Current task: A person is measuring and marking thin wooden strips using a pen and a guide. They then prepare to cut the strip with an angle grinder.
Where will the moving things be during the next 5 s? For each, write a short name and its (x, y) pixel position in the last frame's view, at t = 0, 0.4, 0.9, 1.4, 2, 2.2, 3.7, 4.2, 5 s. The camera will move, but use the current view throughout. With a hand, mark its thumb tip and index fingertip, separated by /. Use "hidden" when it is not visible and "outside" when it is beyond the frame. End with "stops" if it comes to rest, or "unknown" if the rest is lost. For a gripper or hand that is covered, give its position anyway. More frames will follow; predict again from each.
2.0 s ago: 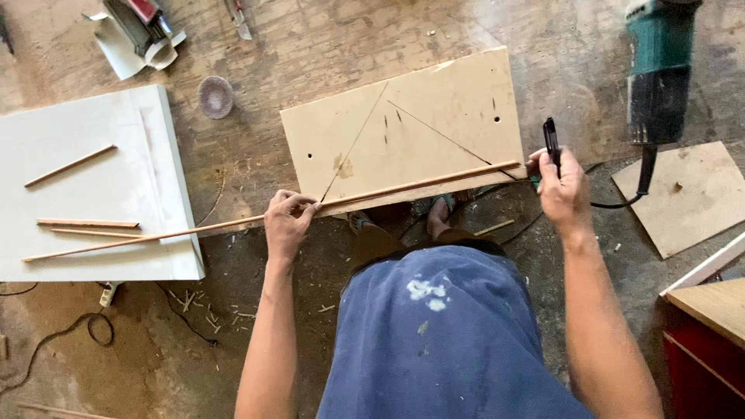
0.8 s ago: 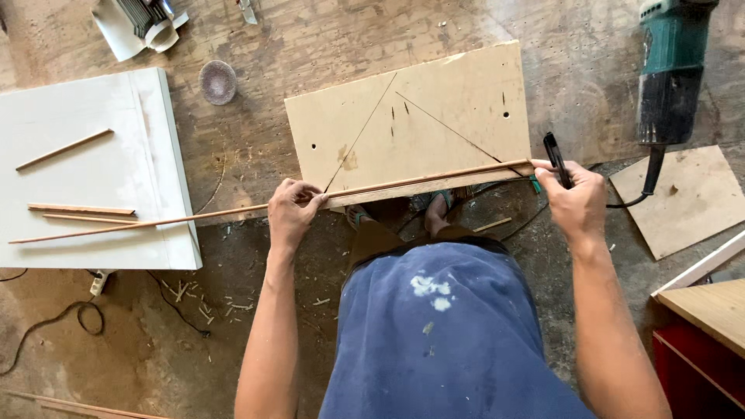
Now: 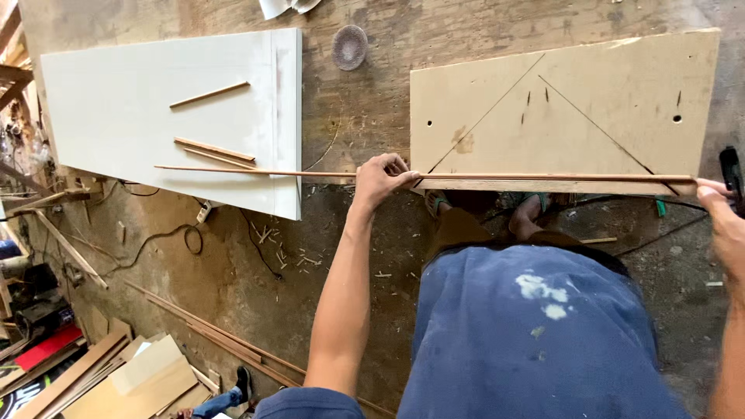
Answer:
long thin wooden strip: (365, 176) (363, 173) (380, 173) (380, 174) (378, 172) (378, 172) (366, 176) (370, 174) (381, 169)
right hand: (704, 185)/(707, 201) (707, 191)/(703, 180) (718, 196)/(713, 187) (721, 189)/(714, 180) (717, 189)/(712, 180) (719, 189)/(710, 181) (707, 191)/(698, 185) (714, 191)/(715, 179) (720, 186)/(715, 175)

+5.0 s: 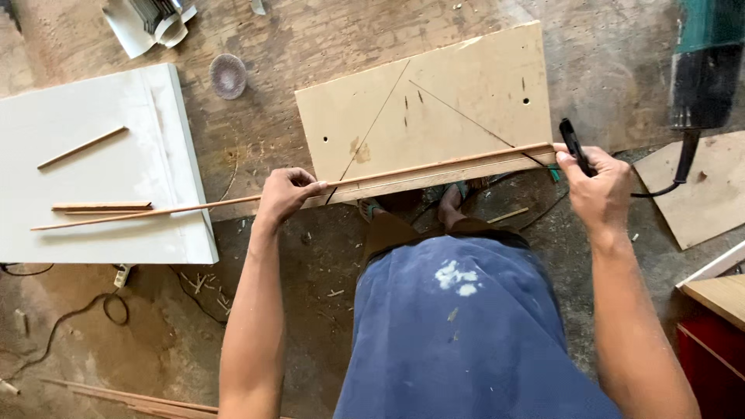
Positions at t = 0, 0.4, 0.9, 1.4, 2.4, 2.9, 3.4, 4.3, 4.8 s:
long thin wooden strip: (282, 194) (279, 197) (277, 196) (282, 192) (284, 194) (283, 195) (304, 196) (286, 196) (274, 199)
black pen: (575, 147) (577, 148) (577, 148) (579, 146) (573, 150) (570, 152) (590, 156) (573, 156) (574, 154)
right hand: (565, 154)/(560, 145) (562, 156)/(559, 147) (561, 154)/(558, 144) (564, 155)/(560, 144) (565, 156)/(562, 151) (559, 160)/(557, 154) (577, 164)/(571, 156) (562, 165)/(558, 151) (560, 163)/(554, 152)

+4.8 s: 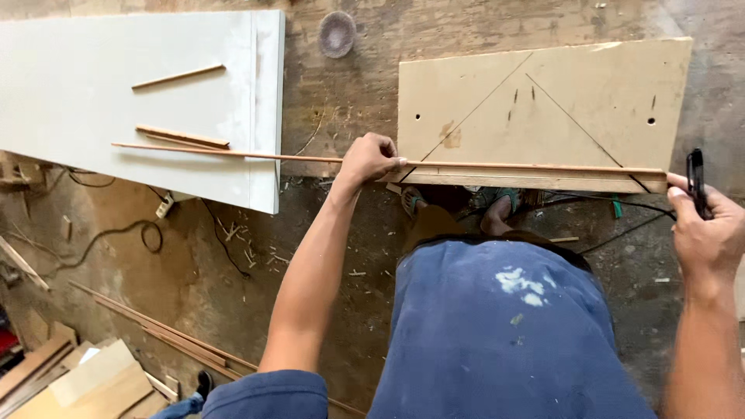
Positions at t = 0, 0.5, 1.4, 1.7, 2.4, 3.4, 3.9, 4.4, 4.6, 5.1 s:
black pen: (697, 183) (697, 190) (493, 183) stops
right hand: (675, 189)/(671, 176) (698, 209)/(676, 175) (450, 171)/(456, 169) stops

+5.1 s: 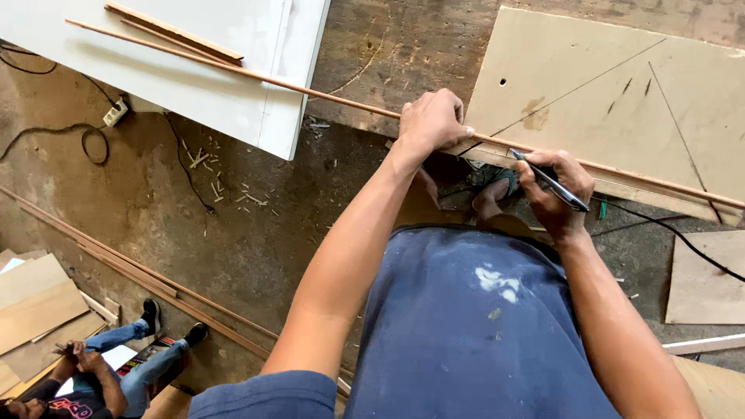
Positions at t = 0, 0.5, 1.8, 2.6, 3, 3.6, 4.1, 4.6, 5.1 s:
long thin wooden strip: (409, 119) (408, 119) (403, 119) (391, 119) (385, 122) (387, 126) (380, 128) (383, 125) (387, 126)
black pen: (549, 180) (549, 181) (577, 175) outside stops
left hand: (469, 131)/(460, 130) (468, 131)/(459, 132) (467, 134)/(458, 133) (463, 137)/(450, 132) (452, 140)/(438, 137) (440, 136)/(424, 131) (429, 133)/(416, 129) (433, 132)/(425, 132) (442, 138)/(430, 136)
right hand: (519, 162)/(527, 161) (519, 162)/(527, 160) (544, 150)/(547, 146) (674, 183)/(679, 176) (645, 186)/(649, 189) (608, 190)/(626, 180) (585, 188)/(619, 178) (593, 187)/(624, 178) (685, 209)/(729, 199)

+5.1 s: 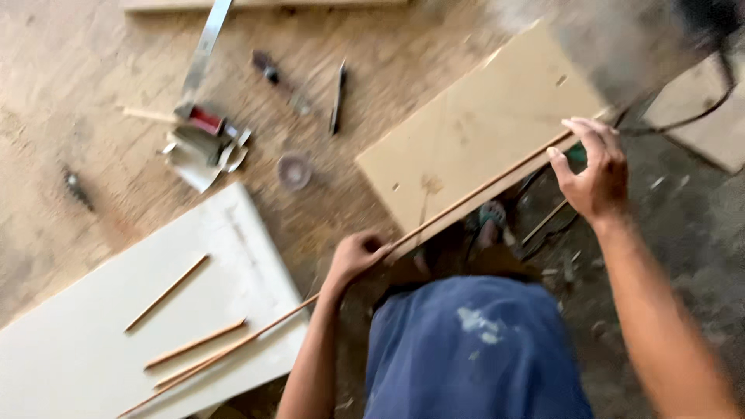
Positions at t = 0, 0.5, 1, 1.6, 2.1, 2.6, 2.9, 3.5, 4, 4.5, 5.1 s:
teal and black angle grinder: (705, 14) (657, 116) (614, 205) outside outside outside outside (512, 361) (504, 346) (492, 342) (455, 318)
left hand: (393, 246)/(386, 250) (414, 272)/(410, 266) (569, 260)/(561, 234) outside outside outside outside/(480, 401) (466, 411)/(477, 351) (399, 262)/(393, 234) (391, 252)/(394, 234) (387, 251)/(397, 237)

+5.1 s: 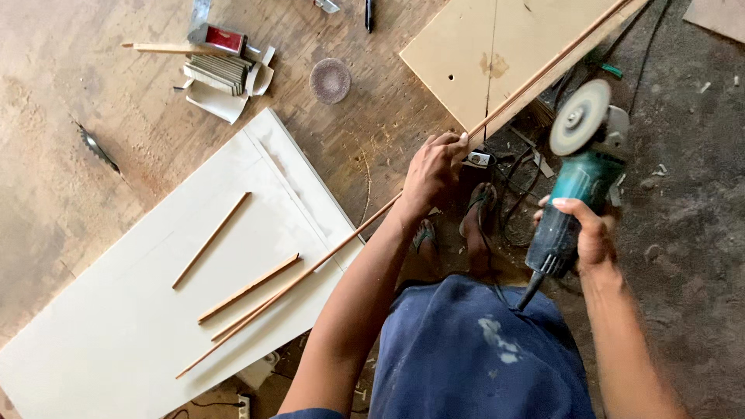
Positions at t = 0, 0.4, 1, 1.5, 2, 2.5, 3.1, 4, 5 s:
long thin wooden strip: (414, 184) (411, 185) (401, 190) stops
teal and black angle grinder: (579, 192) (535, 178) (518, 176) stops
left hand: (460, 157)/(469, 141) (460, 165)/(469, 156) (452, 165)/(458, 162) stops
right hand: (557, 204)/(554, 200) (504, 196)/(516, 191) (498, 199)/(508, 189) (491, 200)/(502, 193) (490, 200)/(504, 192) (489, 201)/(502, 193) (490, 201)/(503, 193) (489, 200)/(498, 194) (493, 202)/(507, 191)

